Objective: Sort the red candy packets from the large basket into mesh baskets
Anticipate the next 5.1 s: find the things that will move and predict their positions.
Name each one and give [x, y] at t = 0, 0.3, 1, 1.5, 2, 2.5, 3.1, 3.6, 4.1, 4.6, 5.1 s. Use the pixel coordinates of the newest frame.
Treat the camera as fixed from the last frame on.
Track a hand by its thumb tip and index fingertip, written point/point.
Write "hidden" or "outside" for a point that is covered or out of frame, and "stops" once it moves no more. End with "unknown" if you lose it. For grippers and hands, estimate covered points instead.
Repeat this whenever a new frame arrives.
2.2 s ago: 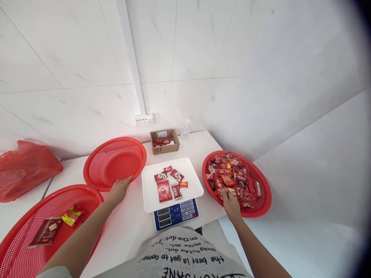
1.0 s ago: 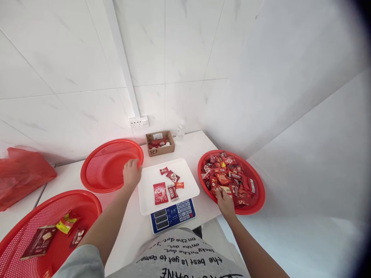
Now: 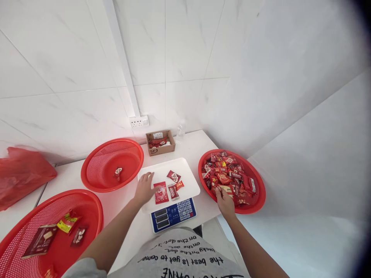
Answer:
pinkish-red candy packet: [161, 192] [162, 193] [132, 168] stops
dark red packet with white emblem: [174, 176] [174, 176] [174, 176] [166, 169] [125, 167] stops
dark red packet with white lettering: [173, 192] [173, 192] [173, 192] [173, 192] [173, 192] [143, 167] [117, 164] stops
small orange-red candy packet: [180, 185] [180, 185] [180, 185] [180, 185] [180, 185] [180, 185] [178, 185] [119, 164] [104, 166] stops
red packet with white flower pattern: hidden hidden hidden hidden hidden hidden hidden hidden [195, 191] [188, 196] [190, 200]
left hand: [156, 183]/[152, 173] [161, 190]/[159, 186] [160, 176]/[165, 170] [164, 172]/[167, 165] [169, 183]/[166, 177] [148, 168]/[144, 164] [179, 187]/[179, 185] [130, 164]/[124, 161] [184, 191]/[185, 195] [187, 194]/[190, 196] [189, 194]/[196, 198]
right hand: [217, 188]/[216, 187] [216, 188]/[216, 188] [214, 188]/[215, 187] [214, 189]/[214, 187] [213, 189]/[213, 187] [213, 189]/[214, 187] [213, 189]/[213, 187] [213, 190]/[213, 187] [195, 188]/[191, 188] [186, 195]/[183, 195] [187, 199]/[185, 202]

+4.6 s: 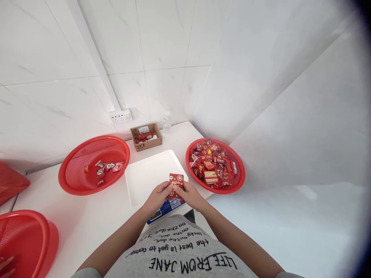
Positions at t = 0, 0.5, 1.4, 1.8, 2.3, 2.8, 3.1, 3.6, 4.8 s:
red packet with white flower pattern: [176, 186] [178, 190] [175, 207] [184, 205] [187, 184] [192, 177] [193, 173] [195, 172] [192, 175]
left hand: [174, 184]/[178, 186] [176, 185]/[183, 187] [180, 199]/[184, 206] [188, 197]/[191, 201] [185, 174]/[190, 182] [189, 173]/[191, 181] [187, 168]/[192, 173] [190, 167]/[195, 173] [193, 170]/[193, 178]
right hand: [173, 186]/[170, 186] [173, 190]/[173, 193] [174, 205]/[175, 211] [182, 201]/[183, 210] [191, 175]/[192, 186] [193, 171]/[193, 180] [195, 166]/[192, 173] [196, 166]/[195, 172] [192, 172]/[189, 175]

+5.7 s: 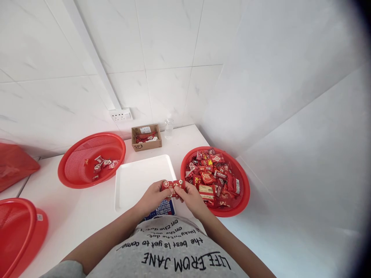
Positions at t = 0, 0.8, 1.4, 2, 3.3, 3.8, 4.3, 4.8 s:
left hand: [174, 189]/[174, 191] [175, 190]/[175, 192] [176, 192]/[177, 194] [177, 192]/[177, 194] [177, 190]/[177, 194] [176, 188]/[174, 196] [178, 192]/[175, 201] [174, 184]/[176, 194]
right hand: [174, 186]/[172, 189] [174, 187]/[172, 189] [177, 191]/[174, 190] [176, 190]/[174, 190] [176, 188]/[175, 191] [177, 186]/[177, 191] [177, 188]/[179, 200] [175, 192]/[174, 199]

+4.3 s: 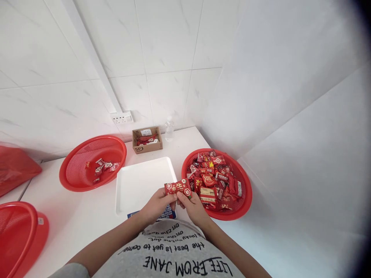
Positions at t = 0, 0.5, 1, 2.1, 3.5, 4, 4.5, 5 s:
red packet with white flower pattern: [178, 188] [178, 193] [180, 196] [179, 200] [181, 198] [178, 200] stops
left hand: [179, 195]/[176, 205] [175, 188]/[177, 198] [176, 188]/[177, 199] [179, 199]/[179, 205] [180, 203]/[179, 208] [179, 202]/[178, 207] [179, 195]/[178, 203] [179, 195]/[176, 204]
right hand: [178, 192]/[180, 203] [176, 195]/[174, 202] [176, 191]/[173, 197] [177, 194]/[176, 198] [180, 196]/[179, 207] [180, 194]/[181, 202] [179, 196]/[180, 203] [178, 196]/[176, 201]

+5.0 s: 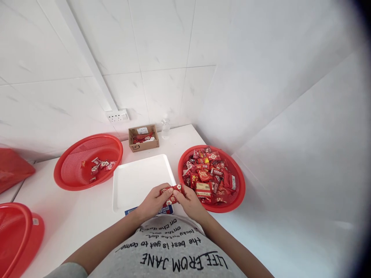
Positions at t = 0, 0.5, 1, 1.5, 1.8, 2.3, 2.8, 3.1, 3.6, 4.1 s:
red packet with white flower pattern: [172, 194] [171, 191] [161, 180] [149, 179] [141, 176] [138, 179] stops
red packet with gold circle: hidden [205, 175] [205, 175] [203, 174] [202, 177] [175, 180] [173, 187] [170, 188] [172, 187] [175, 187]
left hand: [174, 188]/[172, 197] [175, 190]/[173, 202] [162, 180]/[163, 184] [148, 187]/[149, 177] [144, 186]/[145, 178] [173, 185]/[176, 181] [173, 191]/[173, 188] [174, 191]/[175, 191] [173, 189]/[175, 190] [170, 185]/[174, 190]
right hand: [173, 190]/[172, 195] [173, 189]/[170, 195] [184, 182]/[181, 184] [202, 178]/[202, 170] [206, 178]/[202, 174] [180, 184]/[179, 183] [179, 183]/[181, 189] [177, 187]/[177, 191] [174, 189]/[173, 195] [174, 189]/[171, 194]

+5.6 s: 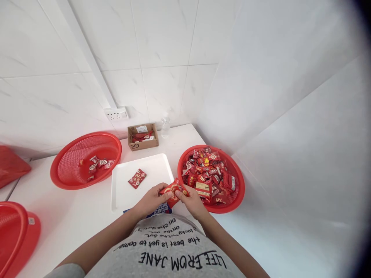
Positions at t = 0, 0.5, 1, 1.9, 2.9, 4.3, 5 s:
red packet with gold circle: [173, 192] [174, 197] [165, 202] [152, 173] stops
left hand: [173, 192]/[172, 193] [175, 197]/[172, 199] [164, 198]/[164, 199] [146, 186]/[146, 175] [133, 197]/[135, 189] [146, 201]/[151, 190] [148, 206]/[154, 191]
right hand: [175, 190]/[173, 193] [175, 191]/[176, 195] [166, 197]/[166, 197] [151, 185]/[151, 175] [202, 173]/[203, 167] [167, 180]/[165, 175] [206, 173]/[208, 172]

